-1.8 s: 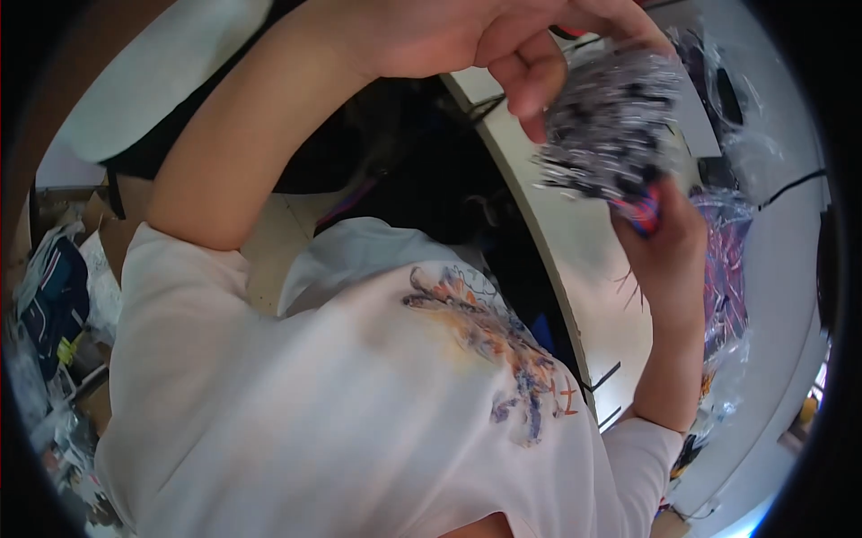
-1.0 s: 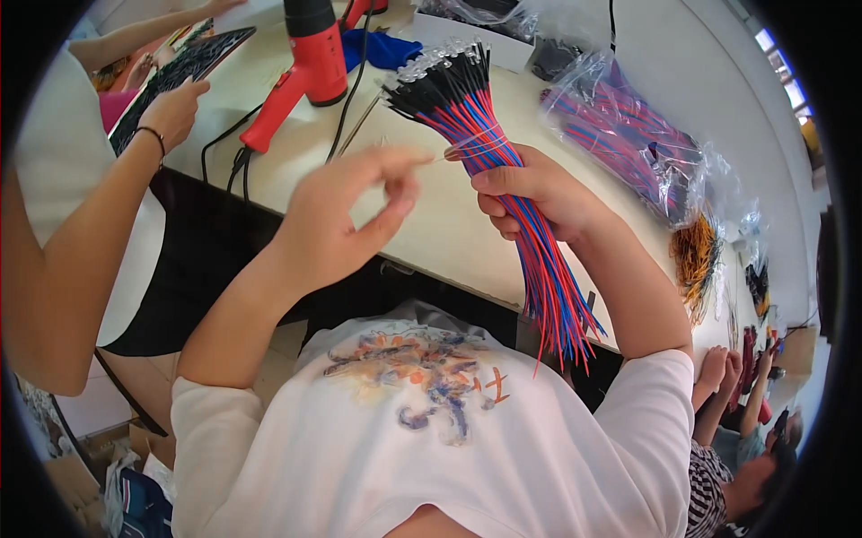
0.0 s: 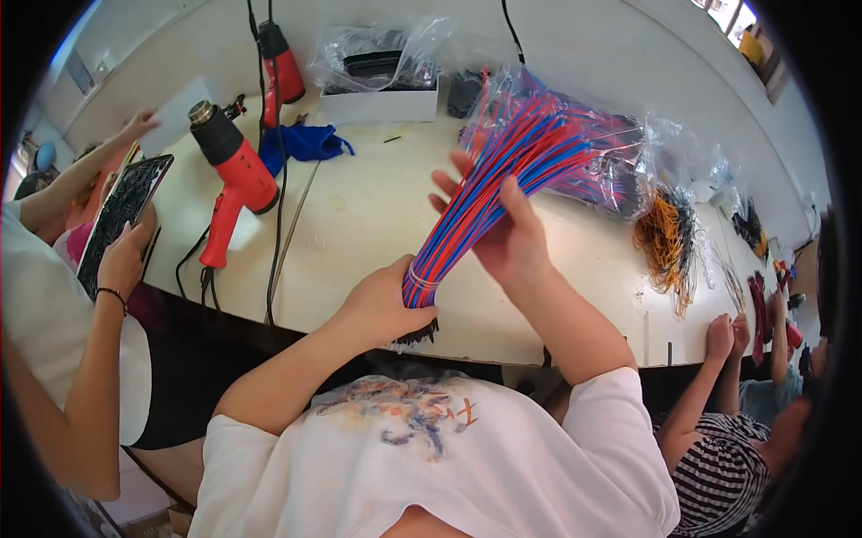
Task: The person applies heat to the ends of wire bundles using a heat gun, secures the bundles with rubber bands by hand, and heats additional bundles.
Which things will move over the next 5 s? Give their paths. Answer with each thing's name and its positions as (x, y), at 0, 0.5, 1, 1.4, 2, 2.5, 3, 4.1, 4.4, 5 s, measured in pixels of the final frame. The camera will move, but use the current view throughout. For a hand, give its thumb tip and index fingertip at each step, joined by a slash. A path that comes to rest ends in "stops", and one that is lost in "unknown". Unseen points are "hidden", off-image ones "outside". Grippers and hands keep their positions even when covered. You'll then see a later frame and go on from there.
red and blue wire bundle: (474, 208) (472, 202) (494, 171) (497, 204) (495, 209) (504, 226) (497, 221) (547, 270) (525, 208) (536, 206)
thin rubber band: (422, 281) hidden hidden hidden (439, 274) (439, 290) (442, 281) (485, 333) (478, 325) (457, 304)
thin rubber band: (335, 203) (335, 203) (335, 203) (335, 203) (335, 203) (335, 203) hidden (270, 225) (212, 209) (479, 205)
left hand: (438, 317)/(428, 280) (462, 229)/(431, 80) (511, 293)/(417, 21) (484, 278)/(482, 240) (465, 300)/(464, 261) (469, 313)/(476, 259) (394, 226)/(388, 199) (281, 196)/(334, 165) (133, 172)/(299, 83) (177, 162)/(263, 145)
right hand: (506, 192)/(475, 140) (428, 306)/(412, 263) (436, 233)/(429, 164) (479, 221)/(460, 114) (490, 185)/(473, 109) (478, 240)/(482, 157) (495, 195)/(484, 128) (596, 248)/(576, 183) (467, 242)/(479, 171) (502, 251)/(494, 162)

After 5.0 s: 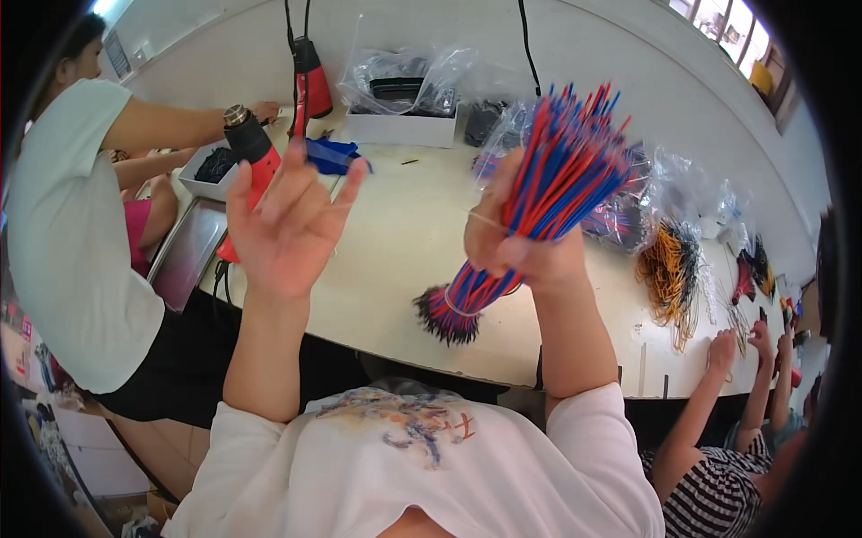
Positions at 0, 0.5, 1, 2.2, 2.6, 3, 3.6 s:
red and blue wire bundle: (532, 222) (467, 205) (462, 206) (421, 325) stops
red heat gun: (259, 159) (259, 159) (259, 159) (277, 177) (296, 140) (379, 154) (368, 157)
thin rubber band: (461, 307) hidden hidden (477, 313) stops
thin rubber band: (485, 219) (467, 237) hidden (366, 332) stops
left hand: (233, 152)/(312, 150) (440, 344)/(463, 262) (446, 293)/(466, 268) (270, 219)/(252, 200) (300, 189)/(278, 177) (367, 196)/(343, 183) (301, 239)/(290, 215)
right hand: (501, 258)/(501, 185) (454, 231)/(459, 189) (449, 255)/(438, 216) (512, 282)/(506, 274) (522, 273)/(517, 267) (519, 280)/(515, 272) (474, 454)/(447, 442)

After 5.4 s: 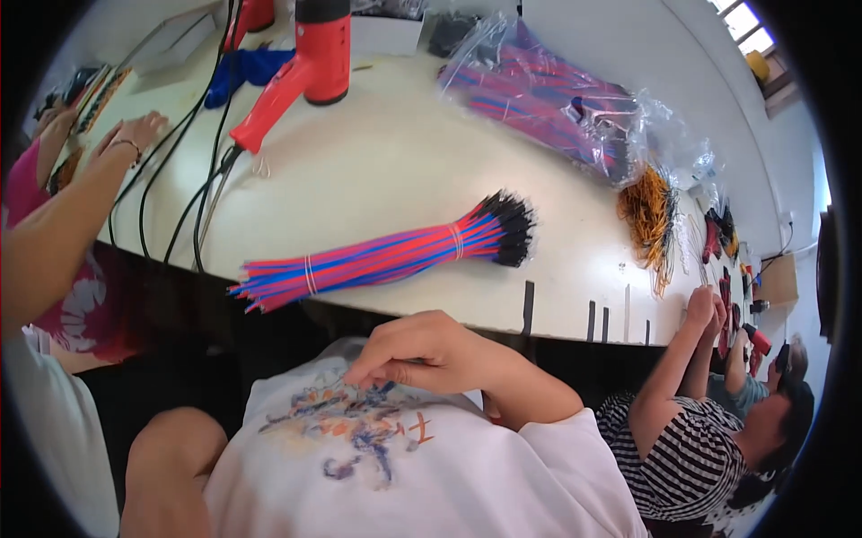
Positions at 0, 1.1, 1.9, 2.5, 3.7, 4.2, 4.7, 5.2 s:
red and blue wire bundle: (387, 256) (242, 360) (269, 337) hidden hidden hidden hidden hidden
clear plastic bag of wire bundles: (545, 101) (545, 101) (545, 101) (545, 101) (545, 101) (534, 84) (532, 81) (539, 90)
right hand: (384, 374)/(357, 378) (430, 330)/(408, 341) (439, 313)/(419, 322) (526, 200)/(510, 179) (570, 119)/(568, 114) (597, 103)/(595, 90) (583, 120)/(587, 119) (592, 132)/(592, 104)

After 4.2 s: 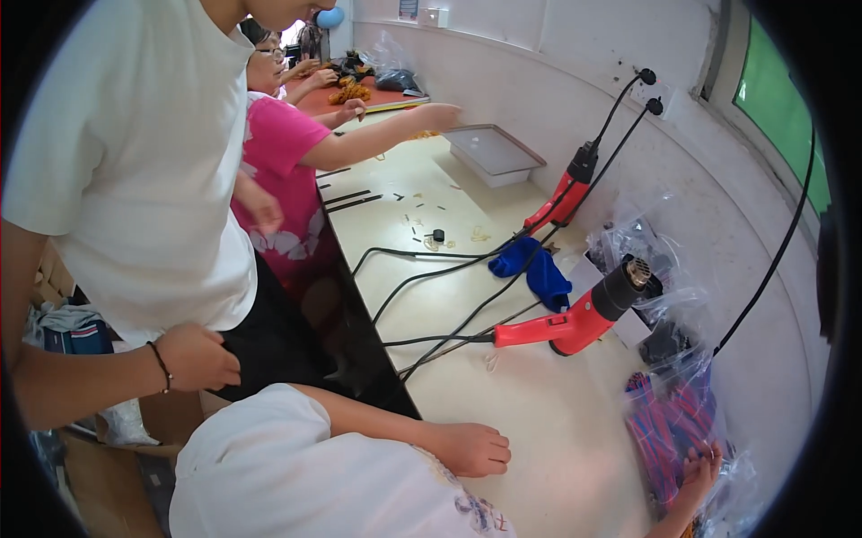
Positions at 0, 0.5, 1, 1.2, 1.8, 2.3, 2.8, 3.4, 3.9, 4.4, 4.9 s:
red and blue wire bundle: hidden hidden hidden hidden (671, 422) (671, 422) (651, 398) (724, 393) (732, 400) (710, 462) (662, 509)
clear plastic bag of wire bundles: (676, 428) (676, 426) (676, 433) (672, 435) (691, 442) stops
left hand: (486, 471)/(495, 467) (486, 471)/(496, 468) (486, 473)/(495, 469) (486, 468)/(495, 467) (481, 461)/(493, 465) (483, 456)/(495, 460) (485, 456)/(496, 460) (490, 457)/(498, 461) (489, 457)/(499, 459) (490, 456)/(503, 457) (555, 513)/(602, 480)
right hand: (705, 456)/(713, 443) (686, 464)/(690, 465) (685, 475)/(703, 453) (683, 473)/(711, 449) (694, 450)/(697, 441) (673, 395)/(674, 393) (629, 392)/(645, 377) (711, 381)/(723, 378) (760, 347)/(765, 346) (770, 453)/(775, 444) (667, 507)/(685, 476)

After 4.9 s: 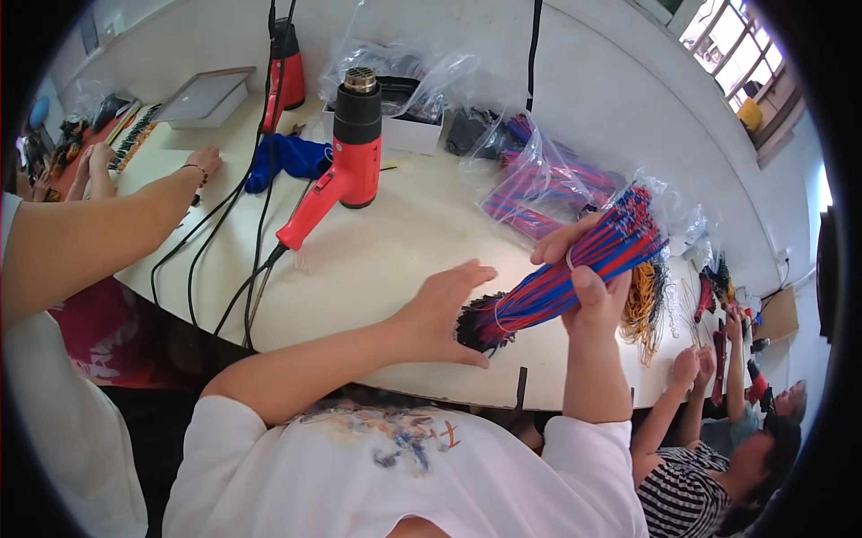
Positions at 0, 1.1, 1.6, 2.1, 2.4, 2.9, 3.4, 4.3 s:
red and blue wire bundle: (566, 278) (438, 193) (440, 248) (518, 309) (478, 316) (477, 329) (481, 428) (450, 378)
clear plastic bag of wire bundles: (552, 188) (553, 209) (563, 194) (542, 216) stops
left hand: (486, 343)/(497, 283) (416, 302)/(418, 265) (418, 308)/(445, 290) (472, 340)/(487, 289) (474, 320)/(473, 274) (451, 332)/(469, 272) (477, 337)/(494, 306) (431, 328)/(448, 263)
right hand: (579, 267)/(576, 222) (542, 199)/(547, 174) (542, 221)/(543, 189) (502, 262)/(490, 207) (457, 258)/(466, 234) (441, 330)/(441, 276) (518, 294)/(500, 248) (505, 271)/(473, 255)

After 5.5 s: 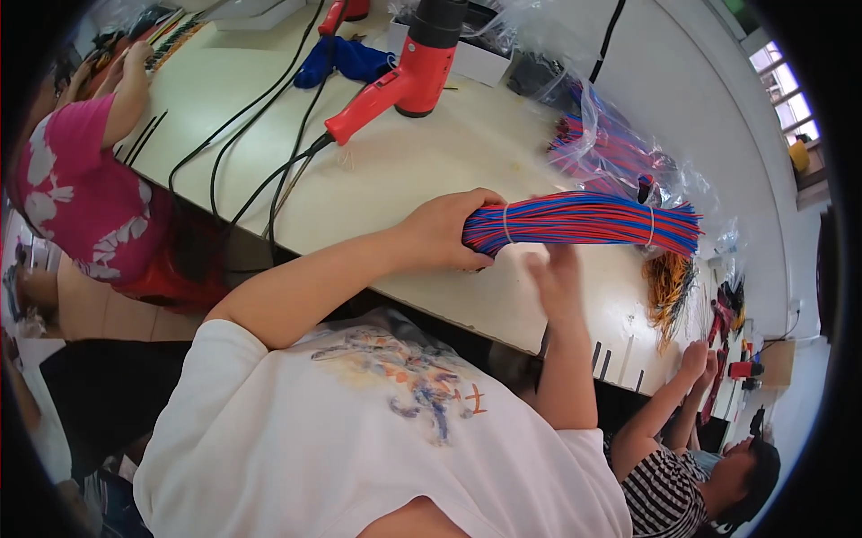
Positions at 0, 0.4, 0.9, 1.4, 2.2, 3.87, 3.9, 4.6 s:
red and blue wire bundle: (579, 218) (613, 220) (632, 245) (580, 225) (570, 224) (569, 225) (568, 225) (566, 233)
red heat gun: (422, 74) (422, 74) (417, 81) (230, 249) (312, 341) (310, 227) (309, 225) (299, 203)
left hand: (489, 270)/(502, 209) (452, 183)/(451, 135) (368, 111)/(364, 72) (337, 171)/(338, 152) (436, 227)/(433, 225) (231, 300)/(316, 288) (225, 304)/(317, 288) (226, 265)/(303, 280)
right hand: (543, 248)/(552, 207) (636, 219)/(666, 183) (691, 250)/(688, 238) (661, 243)/(653, 222) (638, 227)/(644, 213) unknown

